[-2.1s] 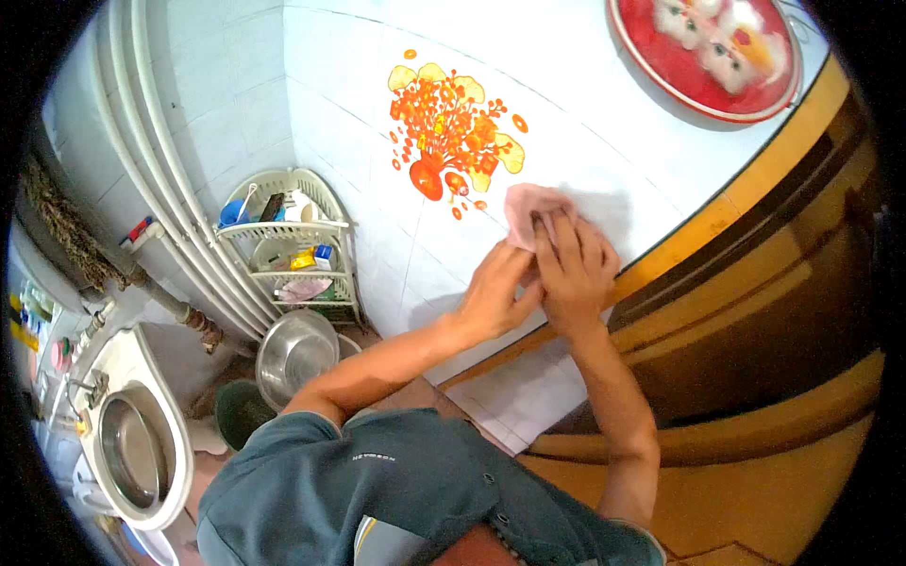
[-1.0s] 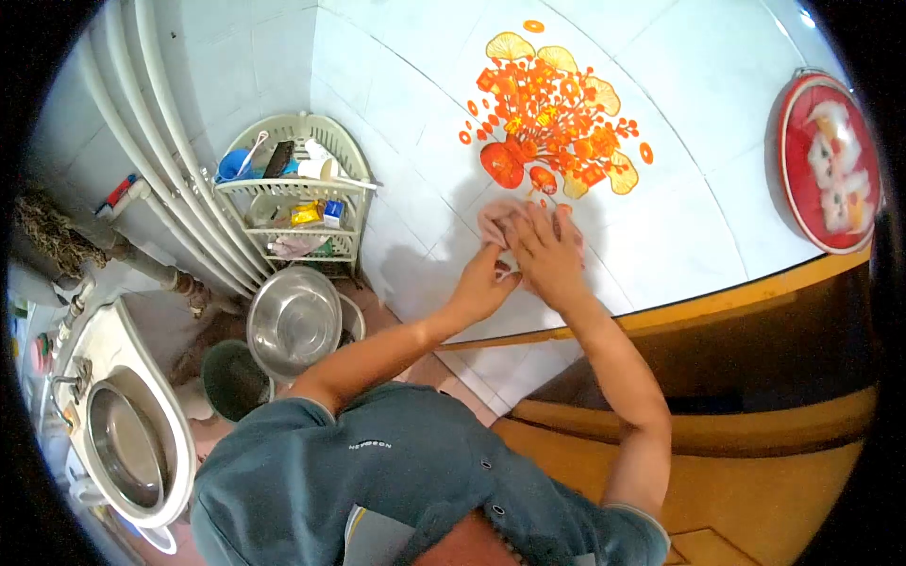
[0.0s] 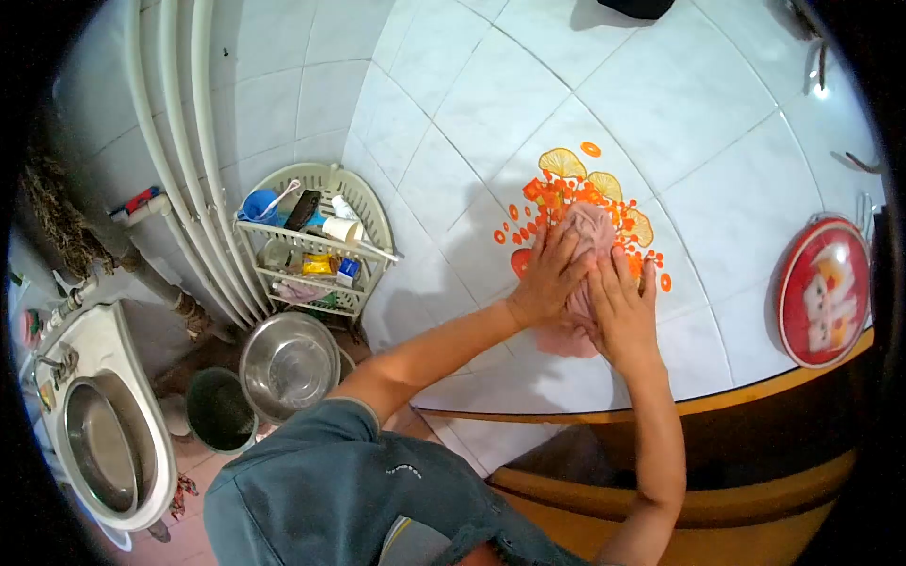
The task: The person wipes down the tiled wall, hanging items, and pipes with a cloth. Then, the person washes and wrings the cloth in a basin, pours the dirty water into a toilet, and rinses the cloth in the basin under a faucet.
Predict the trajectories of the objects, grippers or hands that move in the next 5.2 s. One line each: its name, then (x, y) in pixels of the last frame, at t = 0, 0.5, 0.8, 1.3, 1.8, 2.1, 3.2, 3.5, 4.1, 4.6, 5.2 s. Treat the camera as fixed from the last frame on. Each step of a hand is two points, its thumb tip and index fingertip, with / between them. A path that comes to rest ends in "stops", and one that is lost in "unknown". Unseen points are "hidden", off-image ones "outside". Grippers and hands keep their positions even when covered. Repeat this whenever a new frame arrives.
pink cloth: (580, 269) (537, 110) (469, 22) (473, 14) (386, 118) (373, 150) (473, 95) outside outside outside outside
black fabric cap: (637, 7) (637, 7) (637, 7) (637, 7) (637, 7) (637, 7) (637, 7) (637, 7) (637, 7) outside outside
left hand: (594, 319)/(589, 246) (552, 112)/(530, 56) (465, 10)/outside (472, 4)/outside (386, 106)/(375, 99) (375, 137)/(359, 131) (488, 101)/(474, 74) outside outside unknown
right hand: (592, 308)/(593, 264) (547, 153)/(563, 78) (526, 92)/(526, 40) (523, 91)/(525, 40) (527, 94)/(523, 38) (528, 93)/(520, 36) (533, 93)/(536, 39) (535, 94)/(539, 45) stops

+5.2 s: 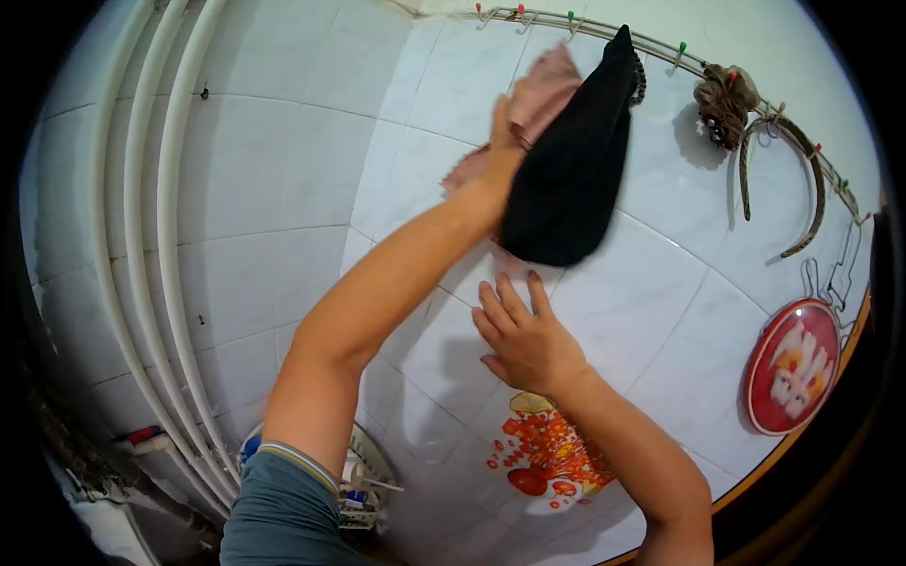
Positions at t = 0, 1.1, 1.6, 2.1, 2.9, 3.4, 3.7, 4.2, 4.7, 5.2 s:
pink cloth: (531, 113) (656, 235) (712, 289) (739, 334) (726, 347) (670, 319) (683, 330) (646, 329) (633, 347) (665, 391)
left hand: (565, 135)/(568, 95) (669, 247)/(678, 169) (718, 276)/(726, 203) (735, 333)/(765, 273) (734, 332)/(762, 279) (682, 331)/(714, 272) (691, 312)/(698, 258) (657, 317)/(662, 255) (645, 325)/(657, 265) (684, 401)/(682, 367)
right hand: (488, 355)/(485, 307) (542, 432)/(540, 395) (645, 460)/(660, 428) (680, 496)/(695, 467) (685, 511)/(705, 486) (663, 499)/(680, 471) (674, 500)/(693, 476) (674, 454)/(693, 421) (652, 465)/(706, 391) (662, 440)/(712, 371)

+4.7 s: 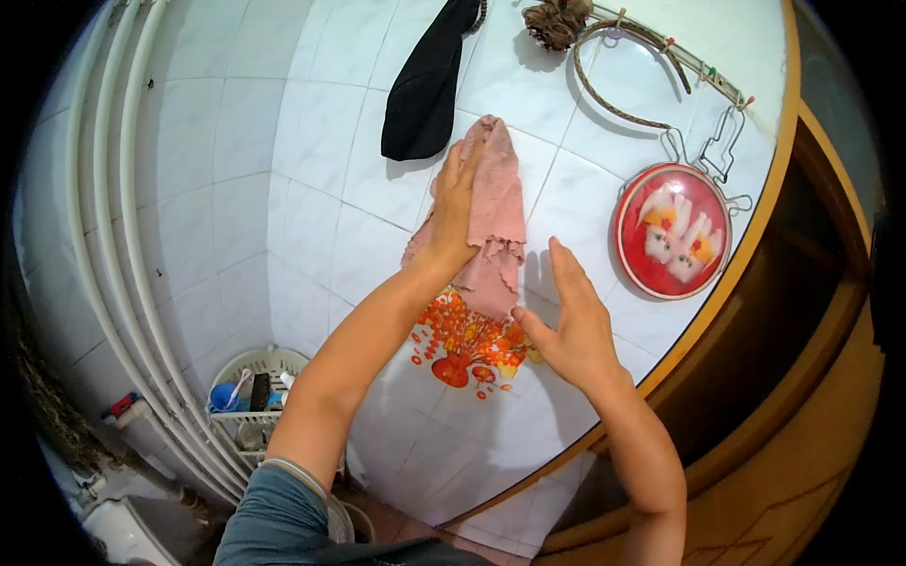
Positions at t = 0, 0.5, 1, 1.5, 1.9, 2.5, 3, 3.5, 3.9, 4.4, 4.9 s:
pink cloth: (490, 215) (524, 246) (538, 311) (568, 354) (683, 365) (764, 215) (760, 157) (760, 150) (756, 149) (749, 140) (743, 134)
metal hook rack: (609, 17) (609, 17) (609, 17) (609, 17) (609, 17) (609, 17) (588, 15) (595, 14) stops
left hand: (500, 198)/(495, 146) (551, 259)/(549, 234) (543, 317)/(541, 297) (549, 359)/(553, 338) (566, 265)/(569, 252) (389, 24)/(382, 26) outside outside outside stops
right hand: (524, 310)/(556, 238) (520, 280)/(553, 217) (541, 316)/(558, 278) (585, 340)/(577, 325) (695, 334)/(689, 344) (771, 166)/(759, 140) (758, 103)/(749, 104) (762, 102)/(755, 99) (763, 102)/(759, 99) (756, 100)/(752, 96) (750, 97)/(747, 94)

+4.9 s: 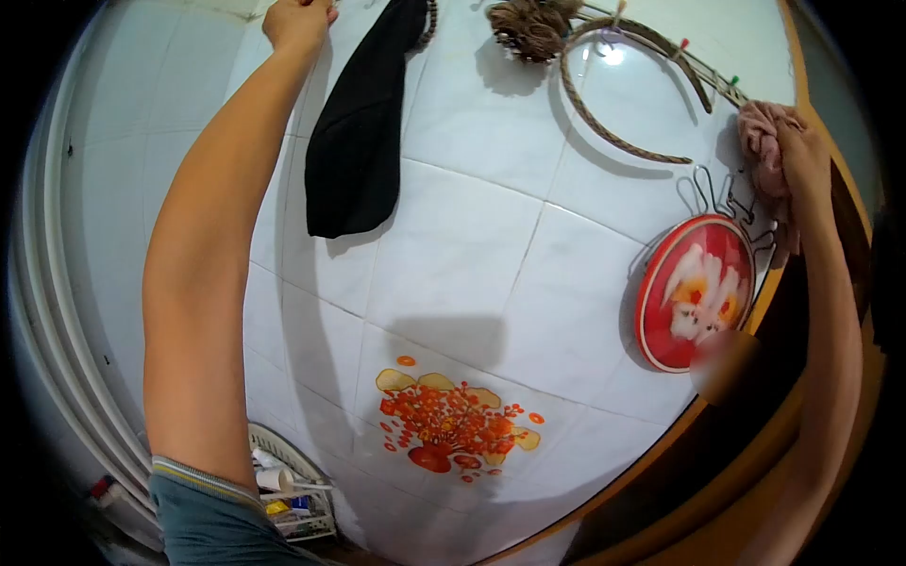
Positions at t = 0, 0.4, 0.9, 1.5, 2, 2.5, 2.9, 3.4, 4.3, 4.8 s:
pink cloth: (766, 158) (763, 154) (751, 141) (761, 154) (761, 155) (755, 156) (750, 156) (753, 156) (754, 154) (747, 150)
metal hook rack: (595, 14) (665, 48) (693, 71) (721, 89) (730, 101) (737, 105) (740, 120) (745, 122) (747, 123) (700, 70)
left hand: outside outside outside/(468, 6) outside outside/(471, 3) outside/(462, 0) outside/(479, 3) outside/(483, 3) outside outside
right hand: (776, 114)/(768, 108) (779, 117)/(770, 115) (769, 117)/(760, 117) (777, 125)/(768, 116) (777, 130)/(770, 124) (773, 140)/(773, 134) (767, 133)/(767, 133) (775, 140)/(771, 139) (778, 139)/(775, 137) (770, 126)/(770, 115)

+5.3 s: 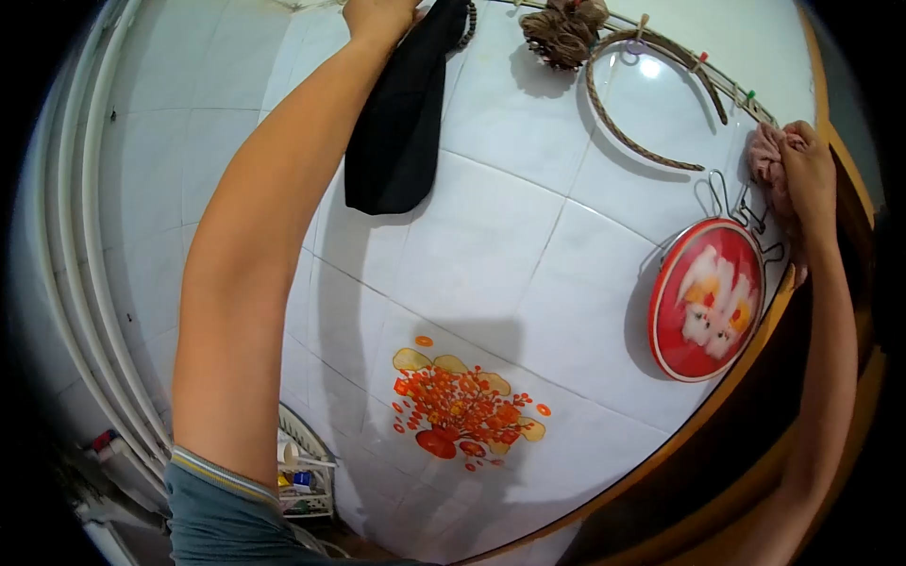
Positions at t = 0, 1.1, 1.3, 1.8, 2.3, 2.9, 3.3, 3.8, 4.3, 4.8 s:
pink cloth: (770, 167) (644, 271) (554, 232) (516, 164) (479, 107) (460, 146) (290, 222) (340, 85) (320, 104) (305, 171)
black fabric cap: (402, 125) (402, 125) (402, 125) (392, 130) (357, 131) (379, 125) (379, 125) (444, 106) (468, 104) (438, 112)
left hand: outside/(413, 0) (413, 133)/(414, 109) (446, 220)/(445, 190) (359, 177)/(362, 146) (324, 173)/(328, 142) (360, 227)/(367, 189) (259, 156)/(293, 150) (332, 36)/(344, 51) (380, 52)/(392, 35) (354, 160)/(347, 125)
right hand: (782, 135)/(784, 131) (671, 229)/(676, 200) (567, 233)/(572, 201) (494, 162)/(484, 122) (438, 98)/(445, 69) (494, 161)/(458, 96) (349, 281)/(319, 172) (426, 208)/(419, 156) (475, 199)/(454, 155) (449, 199)/(431, 166)

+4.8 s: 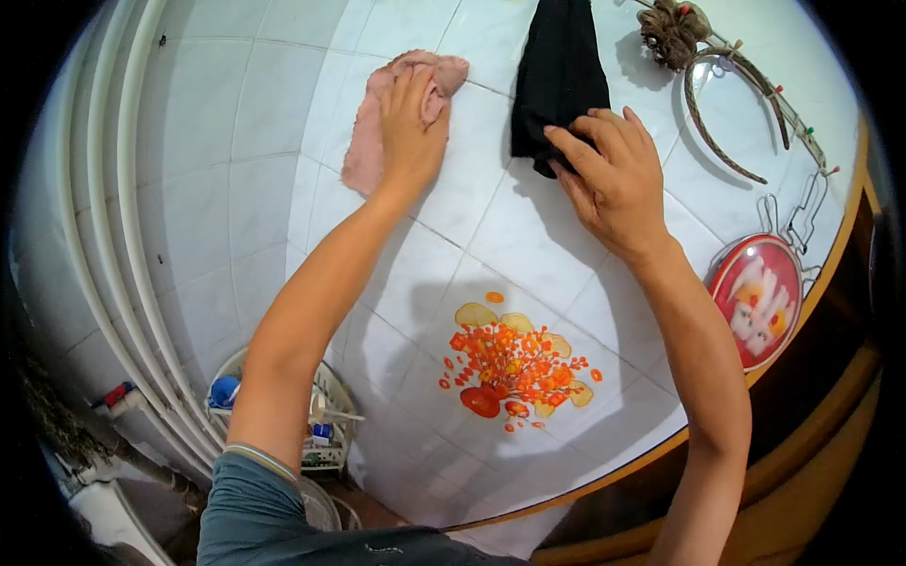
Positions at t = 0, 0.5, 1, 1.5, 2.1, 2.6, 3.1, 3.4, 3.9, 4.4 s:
pink cloth: (396, 113) (425, 162) (492, 227) (471, 230) (560, 329) (633, 359) (509, 336) (495, 339) (438, 451) (462, 462)
black fabric cap: (559, 82) (530, 98) (503, 155) stops
left hand: (451, 110)/(448, 74) (496, 167)/(486, 112) (525, 246)/(540, 212) (520, 251)/(524, 225) (573, 300)/(572, 259) (557, 399)/(554, 374) (463, 459)/(467, 450) (419, 446)/(421, 433) (423, 421)/(434, 413) (452, 428)/(462, 418)
right hand: (561, 164)/(556, 131) (526, 191)/(526, 154) (577, 276)/(578, 250) (593, 285)/(596, 263) (548, 366)/(591, 290) (630, 374)/(646, 352) (514, 346)/(511, 314) (504, 356)/(497, 333) (446, 450)/(444, 420) (487, 475)/(503, 436)

